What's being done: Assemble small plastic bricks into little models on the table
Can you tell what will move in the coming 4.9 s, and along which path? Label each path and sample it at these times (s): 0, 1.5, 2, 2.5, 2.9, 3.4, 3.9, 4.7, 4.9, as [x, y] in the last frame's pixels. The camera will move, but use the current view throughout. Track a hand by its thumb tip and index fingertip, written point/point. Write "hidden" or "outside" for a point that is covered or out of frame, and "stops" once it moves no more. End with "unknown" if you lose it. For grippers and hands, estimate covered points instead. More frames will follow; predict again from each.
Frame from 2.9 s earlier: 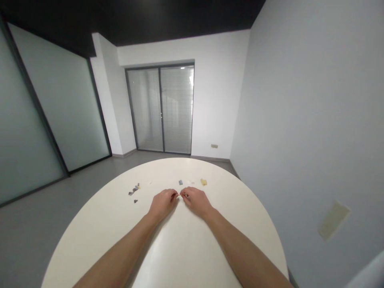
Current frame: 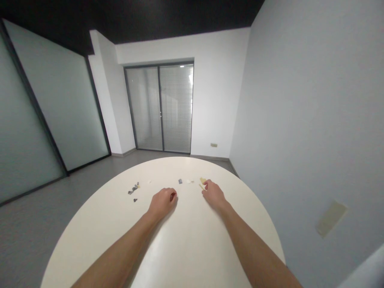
small gray brick piece: [136, 186] [136, 186] [136, 186] hidden hidden hidden [181, 198] stops
left hand: [175, 196]/[175, 197] [174, 196]/[175, 198] [169, 192]/[170, 191] [149, 189]/[141, 186] [150, 190]/[141, 189] [163, 194]/[165, 196] [177, 200]/[181, 200] stops
right hand: [206, 191]/[205, 185] [203, 191]/[201, 190] [202, 190]/[199, 189] [201, 190]/[198, 190] [201, 190]/[198, 190] [201, 191]/[198, 190] [184, 200]/[182, 198] [185, 197]/[182, 197] [184, 197]/[182, 197]

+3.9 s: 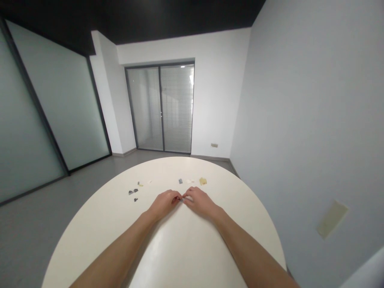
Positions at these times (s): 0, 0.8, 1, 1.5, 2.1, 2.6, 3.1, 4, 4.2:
small gray brick piece: [181, 198] [181, 196] [181, 196] [181, 193] stops
left hand: [177, 200]/[182, 200] [177, 198]/[180, 198] [176, 198]/[180, 198] [176, 197]/[181, 194] [178, 195]/[181, 193] [179, 195]/[182, 189] [178, 195]/[182, 188] [180, 197]/[180, 193] [180, 197]/[180, 193]
right hand: [185, 200]/[183, 198] [185, 197]/[182, 197] [185, 197]/[183, 197] [185, 193]/[183, 194] [184, 194]/[183, 191] [183, 194]/[180, 187] [184, 196]/[181, 181] [183, 199]/[179, 191] [183, 199]/[180, 191]

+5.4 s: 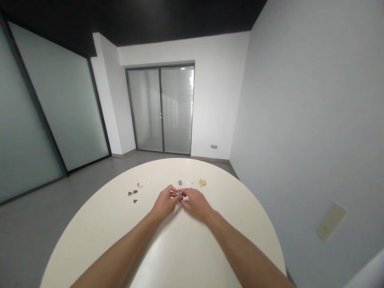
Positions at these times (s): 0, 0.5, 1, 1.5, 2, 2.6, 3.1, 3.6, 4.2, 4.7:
right hand: [182, 200]/[178, 194] [182, 198]/[178, 193] [184, 194]/[182, 191] [185, 192]/[184, 189] [184, 195]/[182, 190] [184, 196]/[181, 189] stops

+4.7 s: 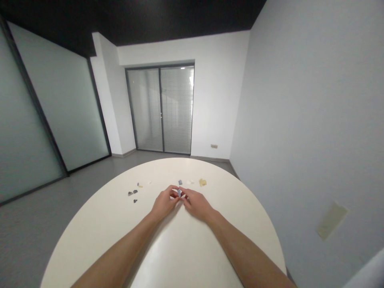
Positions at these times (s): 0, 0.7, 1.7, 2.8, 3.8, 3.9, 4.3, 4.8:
right hand: [184, 198]/[178, 189] [184, 198]/[178, 188] [183, 196]/[184, 195] [184, 198]/[183, 198] [183, 199]/[180, 192] stops

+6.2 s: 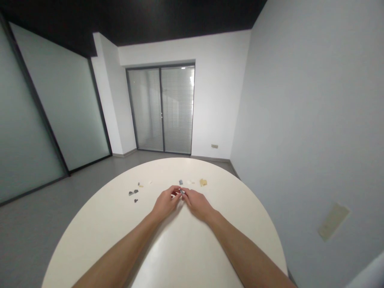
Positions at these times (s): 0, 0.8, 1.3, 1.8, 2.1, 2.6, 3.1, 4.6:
left hand: [180, 194]/[182, 189] [180, 194]/[182, 191] [180, 195]/[182, 195] stops

